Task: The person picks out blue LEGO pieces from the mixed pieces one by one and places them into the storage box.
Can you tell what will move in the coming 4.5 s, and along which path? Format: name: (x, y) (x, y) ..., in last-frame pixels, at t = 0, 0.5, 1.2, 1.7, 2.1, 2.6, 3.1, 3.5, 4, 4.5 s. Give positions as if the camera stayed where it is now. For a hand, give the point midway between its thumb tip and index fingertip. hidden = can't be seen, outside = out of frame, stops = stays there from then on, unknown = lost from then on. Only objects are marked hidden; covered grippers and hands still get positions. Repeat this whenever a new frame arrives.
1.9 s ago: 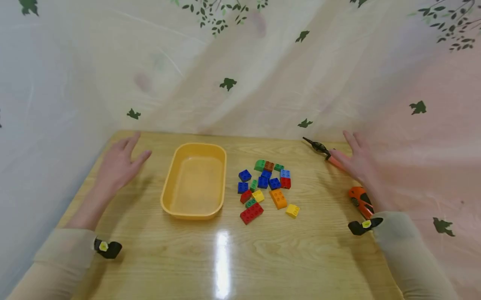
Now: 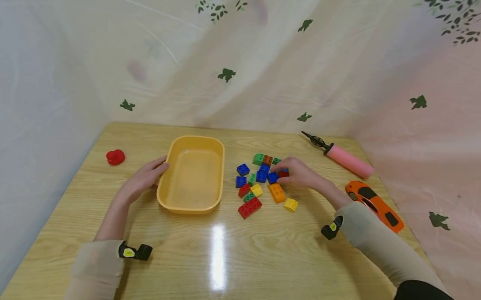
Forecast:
blue square LEGO brick: (273, 178) (273, 178) (275, 164) (253, 147) (226, 138) (200, 143) (188, 153) (186, 158) stops
right hand: (273, 177) (274, 178) (276, 166) (255, 148) (225, 139) (201, 144) (189, 154) (187, 159) (190, 153) (223, 138)

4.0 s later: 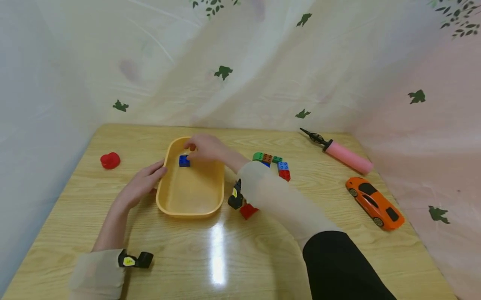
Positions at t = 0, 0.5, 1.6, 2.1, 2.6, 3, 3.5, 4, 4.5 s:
blue rounded LEGO brick: (266, 164) (266, 164) (266, 164) (264, 168) (265, 170) (265, 171) (267, 164) (257, 153) (234, 142)
right hand: (187, 154) (221, 138) (263, 162) (264, 167) (265, 169) (265, 171) (267, 165) (257, 156) (233, 145)

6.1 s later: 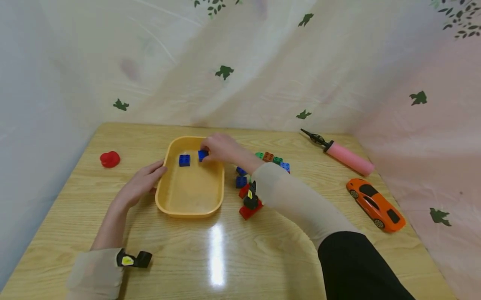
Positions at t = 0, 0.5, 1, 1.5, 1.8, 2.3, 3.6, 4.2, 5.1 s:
blue square LEGO brick: (261, 178) (261, 178) (261, 178) (261, 178) (261, 178) (261, 178) (261, 178) (260, 178) (262, 164)
right hand: (203, 158) (205, 162) (204, 161) (223, 139) (238, 140) (256, 151) (261, 175) (260, 178) (263, 164)

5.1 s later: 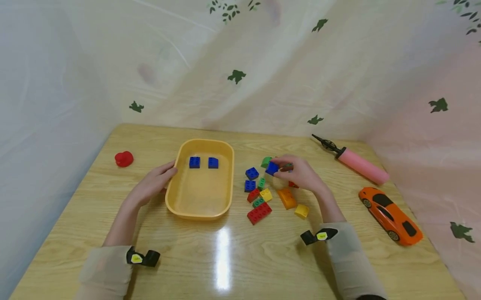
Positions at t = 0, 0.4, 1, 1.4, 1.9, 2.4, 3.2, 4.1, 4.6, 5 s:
blue square LEGO brick: (272, 168) (261, 158) (234, 150) (218, 151) (199, 156) (191, 168) (192, 173) (192, 177) stops
right hand: (273, 168) (261, 157) (234, 150) (218, 150) (198, 158) (190, 168) (191, 172) (192, 176) (204, 159) (229, 146)

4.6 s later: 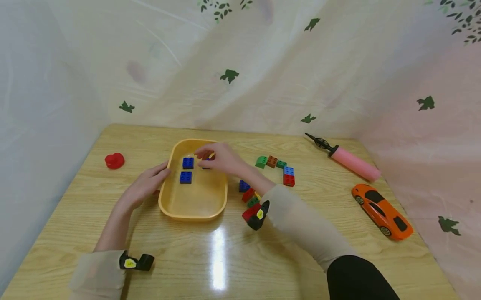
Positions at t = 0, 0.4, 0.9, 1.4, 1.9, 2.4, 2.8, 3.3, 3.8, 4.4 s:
blue square LEGO brick: (247, 173) (247, 173) (247, 173) (247, 173) (247, 173) (245, 173) (245, 172) (244, 162) (235, 153) (213, 160)
right hand: (197, 159) (223, 146) (243, 153) (249, 161) (249, 166) (247, 172) (246, 172) (245, 163) (236, 154) (214, 162)

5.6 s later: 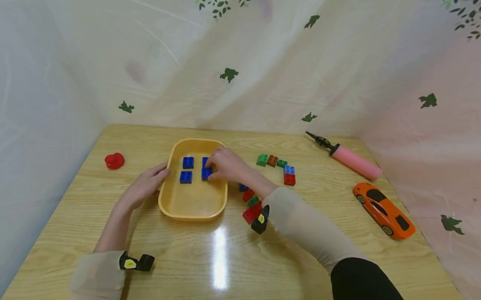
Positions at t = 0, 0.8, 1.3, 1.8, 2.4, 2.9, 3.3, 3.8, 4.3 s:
blue square LEGO brick: (243, 187) (243, 187) (243, 187) (243, 187) (243, 187) (244, 185) (244, 183) (242, 168) (229, 156)
right hand: (207, 174) (208, 175) (222, 155) (236, 164) (242, 181) (242, 186) (241, 185) (239, 169) (227, 157)

